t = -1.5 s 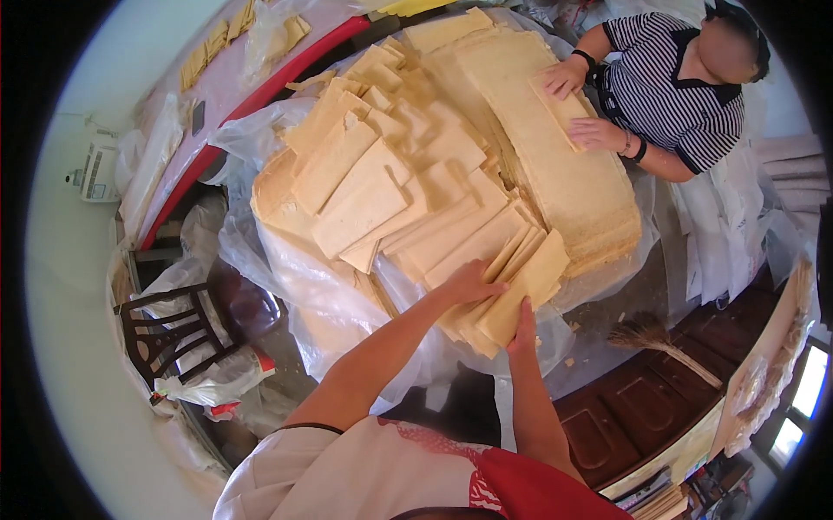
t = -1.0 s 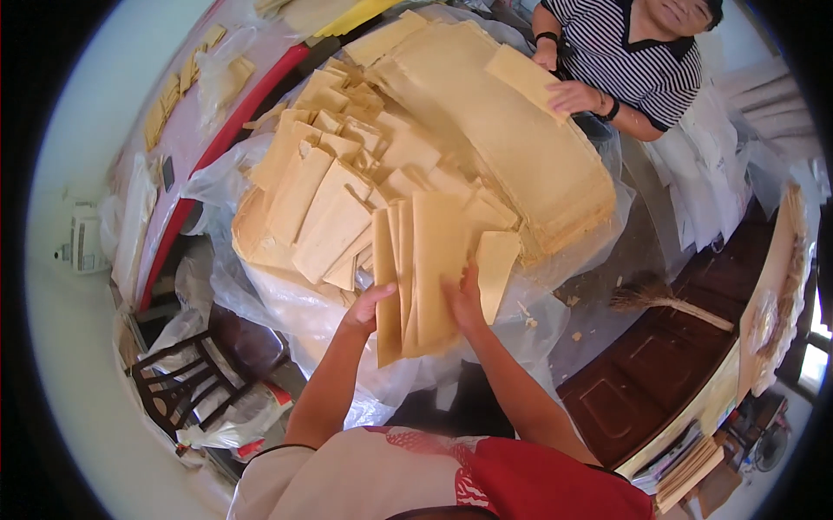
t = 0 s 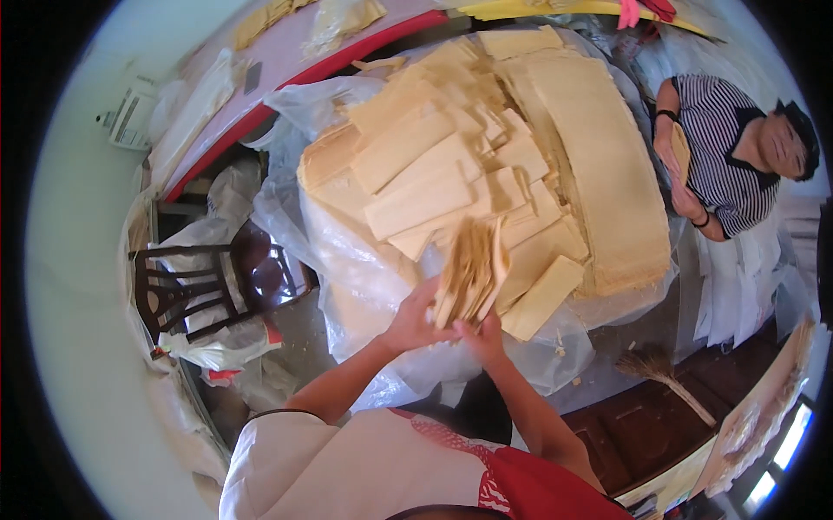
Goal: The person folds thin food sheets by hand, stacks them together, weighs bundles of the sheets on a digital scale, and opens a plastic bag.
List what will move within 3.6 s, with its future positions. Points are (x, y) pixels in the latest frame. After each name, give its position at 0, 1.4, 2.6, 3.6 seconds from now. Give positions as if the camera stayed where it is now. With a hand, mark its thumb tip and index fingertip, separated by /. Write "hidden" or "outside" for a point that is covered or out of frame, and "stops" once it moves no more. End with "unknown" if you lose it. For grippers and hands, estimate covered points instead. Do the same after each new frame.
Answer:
stack of folded yellow food sheets: (471, 270) (471, 420) outside outside
left hand: (457, 328)/(447, 276) (461, 375)/(479, 350) outside outside/(642, 512)
right hand: (460, 316)/(474, 284) (483, 406)/(510, 388) outside outside

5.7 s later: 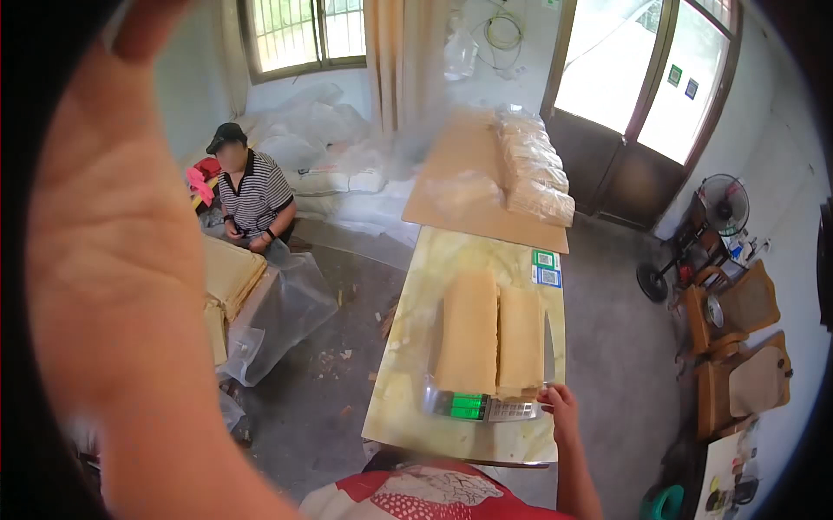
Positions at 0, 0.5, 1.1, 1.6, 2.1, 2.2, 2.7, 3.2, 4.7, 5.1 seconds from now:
folded yellow food sheet: (217, 336) (217, 336) (217, 336) (217, 336) (217, 336) (217, 336) (253, 344) (230, 350) (266, 370) (534, 355)
right hand: (552, 390)/(547, 390) (562, 401)/(558, 397) (555, 385)/(551, 379) (358, 399)/(355, 395) (240, 387)/(241, 385) (238, 389)/(239, 388) (266, 358)/(272, 350) (248, 353)/(251, 353) (290, 410)/(293, 410) (534, 410)/(532, 405)

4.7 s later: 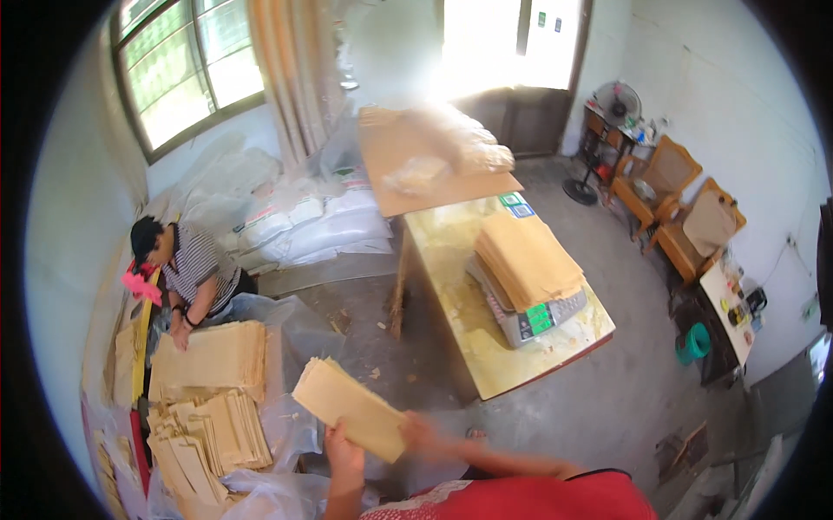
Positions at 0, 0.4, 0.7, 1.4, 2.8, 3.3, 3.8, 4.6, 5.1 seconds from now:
folded yellow food sheet: (351, 409) (557, 248) (545, 258) (538, 263) (552, 272) (569, 263) (440, 328) (228, 442) (227, 453)
large clear plastic bag: (267, 500) (267, 500) (267, 500) (267, 500) (267, 500) (267, 500) (267, 500) (267, 500) outside
left hand: (342, 419)/(339, 406) (430, 371)/(433, 365) (433, 376)/(436, 372) (439, 380)/(442, 376) (429, 400)/(431, 396) (426, 417)/(429, 415) (370, 454)/(374, 449) outside outside
right hand: (400, 428)/(401, 428) (578, 286)/(573, 285) (570, 280)/(565, 281) (580, 290)/(583, 288) (575, 290)/(576, 290) (598, 280)/(591, 283) (486, 344)/(482, 336) (237, 449)/(237, 449) (278, 498)/(277, 492)

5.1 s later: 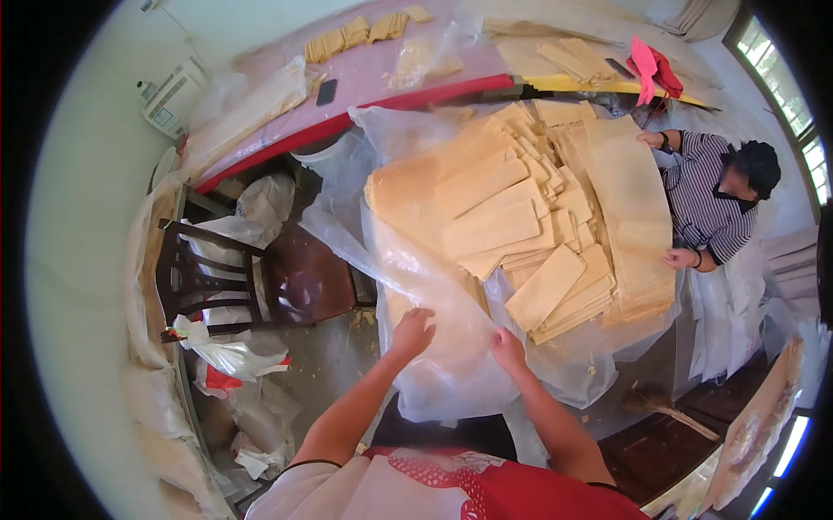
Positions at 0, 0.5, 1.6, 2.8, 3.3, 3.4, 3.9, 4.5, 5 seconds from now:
large clear plastic bag: (449, 341) (410, 353) (361, 318) (344, 290) stops
torn piece of yellow food sheet: hidden (461, 315) (461, 315) (449, 315) (432, 303) (437, 300) (443, 302) stops
left hand: (431, 330)/(432, 316) (426, 329)/(437, 318) (375, 372)/(377, 370) (398, 341)/(430, 323) (392, 302)/(409, 293) (397, 302)/(412, 293) (392, 290)/(410, 286) (384, 273)/(407, 266) (391, 278)/(405, 274)
right hand: (490, 341)/(495, 334) (432, 385)/(428, 373) (448, 365)/(466, 361) (452, 347)/(451, 341) (441, 336)/(463, 330) (408, 315)/(424, 304) (409, 308)/(408, 312) (405, 307)/(406, 308) (410, 308)/(413, 309)

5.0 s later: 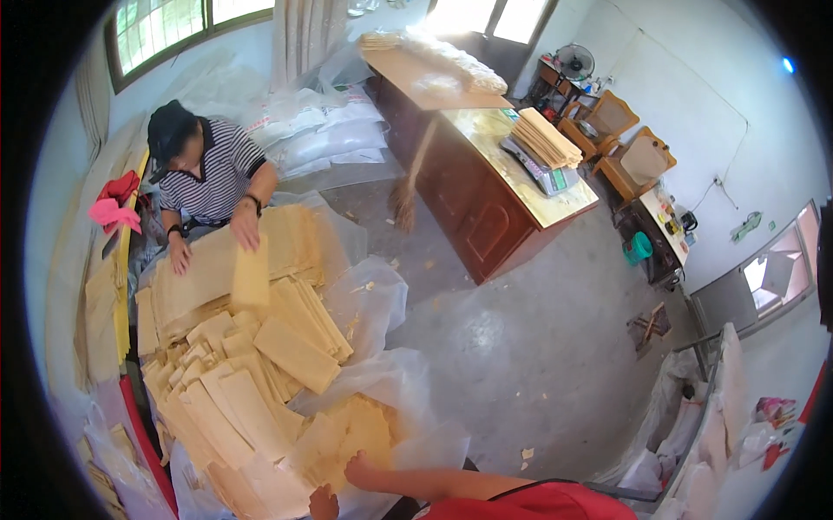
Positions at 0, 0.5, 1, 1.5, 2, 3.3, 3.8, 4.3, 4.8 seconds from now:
torn piece of yellow food sheet: (336, 448) (339, 448) (335, 452) (336, 408) (354, 444) (339, 449) stops
large thin yellow food sheet: (260, 487) (260, 487) (260, 487) (279, 492) (262, 492) (251, 514) (250, 516) outside (298, 468)
left hand: (336, 497)/(327, 485) (332, 502)/(310, 498) (332, 493)/(324, 489) (333, 489)/(333, 488) (315, 499)/(313, 495) outside (263, 485)/(263, 485) outside (367, 492)/(358, 483)
right hand: (356, 477)/(357, 473) (374, 465)/(372, 463) (376, 457)/(380, 454) (360, 389)/(371, 388) (397, 470)/(384, 459) (320, 503)/(320, 492) (328, 516)/(317, 507) (323, 496)/(307, 493) (387, 414)/(381, 408)

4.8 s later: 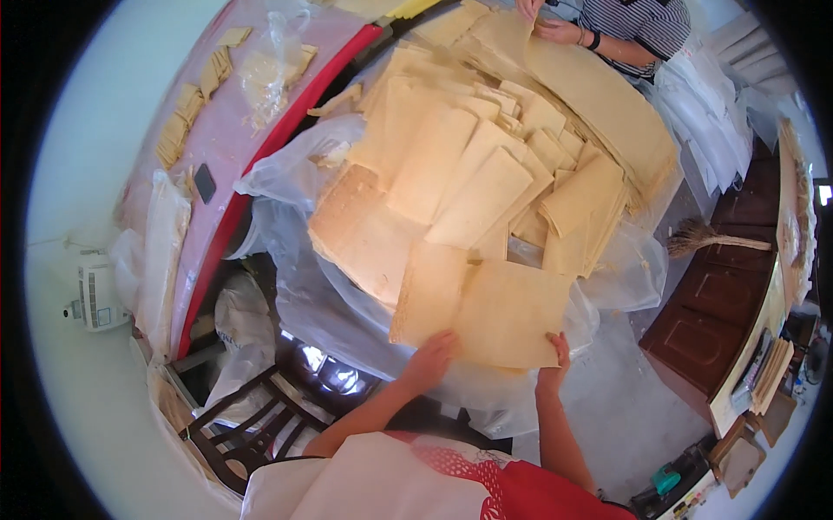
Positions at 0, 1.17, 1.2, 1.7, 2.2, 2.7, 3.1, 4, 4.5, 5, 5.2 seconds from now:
large thin yellow food sheet: (482, 309) (417, 308) (415, 308) (425, 292) (469, 298) (482, 304) (478, 309) (479, 309) (484, 310) (472, 310) (458, 304)
left hand: (447, 357)/(455, 346) (412, 339)/(416, 322) (410, 337)/(414, 324) (416, 332)/(415, 323) (469, 373)/(474, 353) (462, 359)/(461, 327) (469, 350)/(463, 318) (461, 332)/(448, 301) (465, 343)/(446, 312) (483, 366)/(481, 339) (472, 353)/(468, 339)
right hand: (545, 346)/(548, 338) (434, 341)/(437, 310) (441, 339)/(449, 308) (441, 347)/(458, 319) (488, 344)/(479, 326) (521, 327)/(516, 321) (514, 336)/(512, 333) (508, 339)/(506, 335) (511, 341)/(512, 333) (483, 362)/(490, 346) (473, 353)/(484, 328)

